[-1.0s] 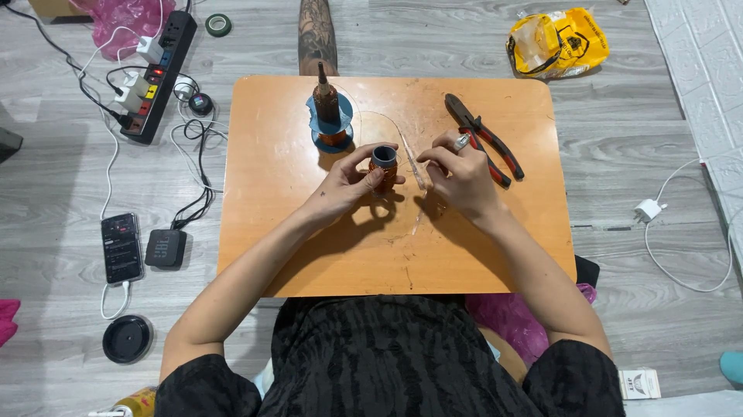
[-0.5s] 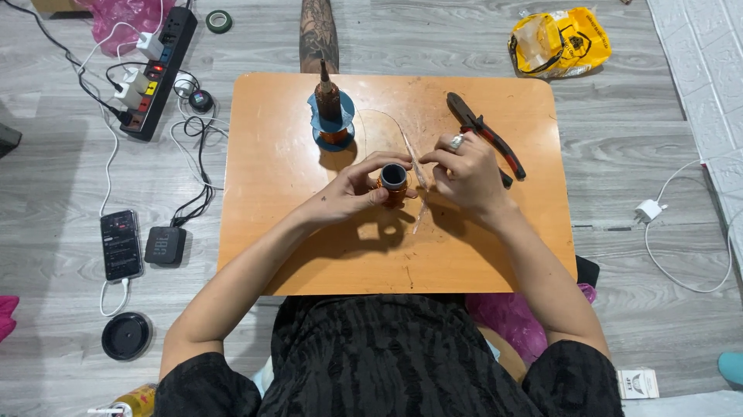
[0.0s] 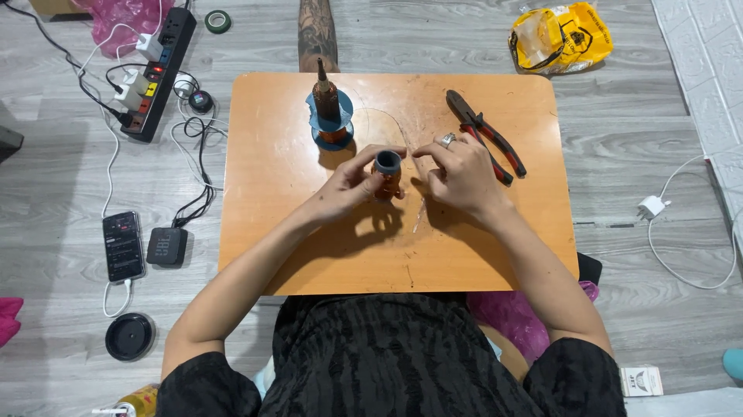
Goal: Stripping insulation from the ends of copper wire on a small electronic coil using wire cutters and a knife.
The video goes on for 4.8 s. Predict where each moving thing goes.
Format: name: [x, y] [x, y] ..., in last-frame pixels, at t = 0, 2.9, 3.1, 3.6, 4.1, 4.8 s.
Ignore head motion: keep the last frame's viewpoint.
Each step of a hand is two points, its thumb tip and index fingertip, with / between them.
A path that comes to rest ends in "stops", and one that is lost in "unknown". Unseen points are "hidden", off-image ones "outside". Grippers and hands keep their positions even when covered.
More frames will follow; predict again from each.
small copper wire coil on a gray tube: [387, 173] [353, 177] [386, 173] [382, 168] [360, 159] [387, 209]
left hand: [386, 177]/[404, 150] [353, 181]/[367, 180] [391, 182]/[403, 173] [389, 174]/[400, 162] [373, 160]/[382, 151] [407, 224]/[415, 206]

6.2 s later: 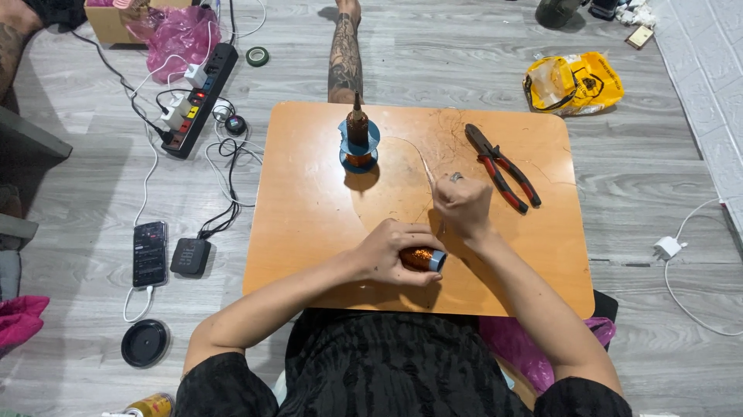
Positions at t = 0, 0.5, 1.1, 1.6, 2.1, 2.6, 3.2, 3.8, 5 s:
small copper wire coil on a gray tube: [423, 257] [427, 270] [376, 181] [401, 191] [412, 203] [411, 194] [412, 186] stops
left hand: [438, 276]/[443, 254] [440, 287]/[446, 265] [401, 179]/[388, 162] [419, 200]/[408, 173] [423, 219]/[405, 170] [418, 209]/[408, 169] [408, 186]/[418, 167] [415, 193]/[403, 173] [410, 192]/[391, 176]
right hand: [439, 180]/[454, 204] [439, 185]/[446, 207] [428, 202]/[455, 224] [440, 202]/[436, 198] [439, 185]/[432, 178] [430, 182]/[425, 183] [428, 187]/[425, 190] [425, 197]/[422, 199] [424, 200]/[419, 208]

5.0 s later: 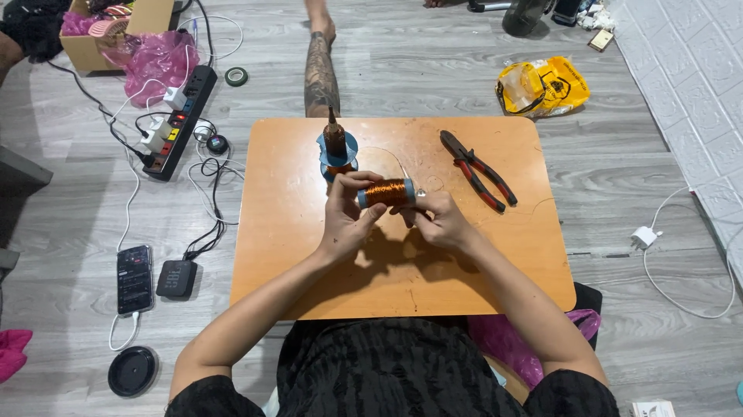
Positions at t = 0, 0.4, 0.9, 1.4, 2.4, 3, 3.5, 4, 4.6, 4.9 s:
small copper wire coil on a gray tube: [387, 193] [399, 218] [387, 198] [388, 203] [390, 205] [370, 202] [359, 202] [358, 202] [359, 210] [360, 211]
left hand: [388, 202]/[369, 188] [404, 228]/[401, 204] [398, 208]/[383, 192] [390, 209]/[377, 184] [377, 194]/[390, 167] [390, 208]/[383, 178] [392, 204]/[375, 187] [387, 201]/[372, 190] [380, 203]/[372, 188] [380, 205]/[373, 191]
right hand: [403, 209]/[399, 217] [410, 201]/[408, 204] [408, 208]/[404, 211] [407, 207]/[406, 214] [411, 194]/[413, 198] [412, 211]/[411, 195] [411, 209]/[416, 167] [405, 210]/[405, 199] [425, 198]/[426, 194] [443, 196]/[449, 201]

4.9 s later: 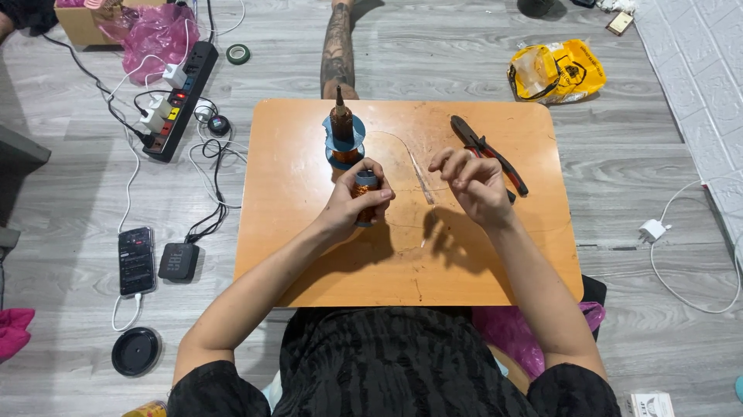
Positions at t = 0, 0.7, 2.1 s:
small copper wire coil on a gray tube: [366, 197] [352, 186] [363, 189]
left hand: [387, 191]/[380, 176] [379, 177]/[366, 165] [395, 191]/[383, 181]
right hand: [452, 183]/[458, 189] [480, 189]/[470, 197] [487, 145]/[468, 133]

